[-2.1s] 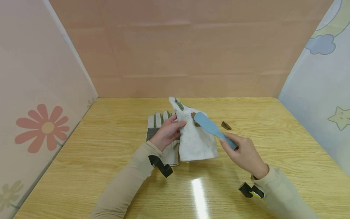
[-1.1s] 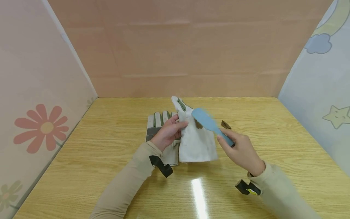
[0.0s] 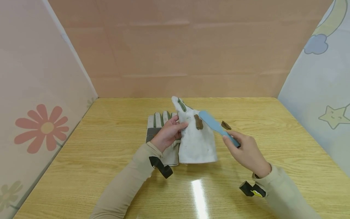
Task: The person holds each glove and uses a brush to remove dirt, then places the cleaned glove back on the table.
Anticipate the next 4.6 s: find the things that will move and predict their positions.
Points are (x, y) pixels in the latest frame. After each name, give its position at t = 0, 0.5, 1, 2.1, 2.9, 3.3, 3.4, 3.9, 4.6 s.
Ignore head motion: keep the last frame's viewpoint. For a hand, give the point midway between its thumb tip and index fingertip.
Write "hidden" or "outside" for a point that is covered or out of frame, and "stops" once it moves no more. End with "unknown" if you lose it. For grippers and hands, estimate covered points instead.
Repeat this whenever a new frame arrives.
blue spatula: (218, 128) (215, 126) (217, 130) (216, 128) (222, 124) (217, 127) (217, 128) (214, 133) (211, 129)
right hand: (226, 137) (223, 135) (224, 141) (222, 138) (227, 135) (223, 136) (222, 137) (221, 143) (218, 138)

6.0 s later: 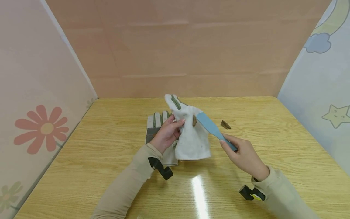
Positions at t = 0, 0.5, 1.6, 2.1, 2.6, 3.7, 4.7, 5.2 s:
white and grey work glove: (191, 130) (193, 130) (191, 131) (190, 130) (192, 130) (197, 131) (194, 131) (197, 134)
blue spatula: (216, 131) (218, 130) (217, 131) (219, 132) (214, 130) (220, 131) (226, 134) (228, 132)
brown mud clump: (194, 121) (196, 121) (196, 121) (197, 122) (198, 124) (204, 127) (216, 136) (216, 136)
left hand: (187, 115) (187, 115) (186, 115) (186, 114) (187, 115) (189, 116) (187, 116) (191, 122)
right hand: (224, 140) (225, 139) (225, 140) (227, 140) (223, 139) (227, 140) (234, 141) (236, 140)

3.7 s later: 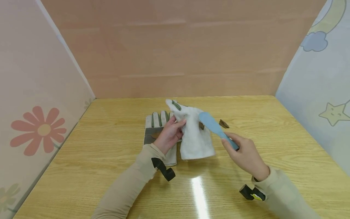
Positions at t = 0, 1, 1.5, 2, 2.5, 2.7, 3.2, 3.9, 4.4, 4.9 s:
white and grey work glove: (194, 130) (192, 130) (194, 133) (195, 138) stops
white and grey work glove: (156, 131) (156, 131) (156, 131) (156, 131) (156, 131) (156, 131) (160, 140) (159, 136) (151, 124) (175, 127)
blue spatula: (218, 130) (224, 133) (226, 131) (226, 133) (225, 133) (225, 133) (221, 134) (219, 135) (219, 134) (216, 128)
brown mud clump: (202, 126) (215, 135) stops
brown mud clump: (156, 135) (156, 135) (156, 135) (156, 135) (156, 135) (156, 135) (158, 136) (157, 132) (152, 117) (176, 118)
left hand: (188, 116) (185, 116) (189, 122) (185, 131) (181, 130) (167, 123) (149, 138) (150, 127) (144, 112) (168, 114)
right hand: (225, 139) (232, 140) (234, 139) (234, 139) (232, 141) (232, 141) (228, 143) (227, 144) (226, 143) (224, 138)

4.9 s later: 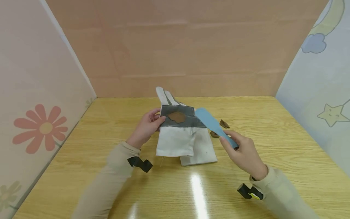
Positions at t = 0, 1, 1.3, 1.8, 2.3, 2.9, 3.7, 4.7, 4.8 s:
white and grey work glove: (176, 125) (190, 131) stops
blue spatula: (216, 127) (203, 131) (203, 131) (203, 131) (198, 130) (205, 129) stops
brown mud clump: (177, 117) (182, 121) stops
left hand: (169, 113) (181, 118) stops
right hand: (224, 137) (211, 141) (211, 141) (212, 140) (208, 139) (212, 139) stops

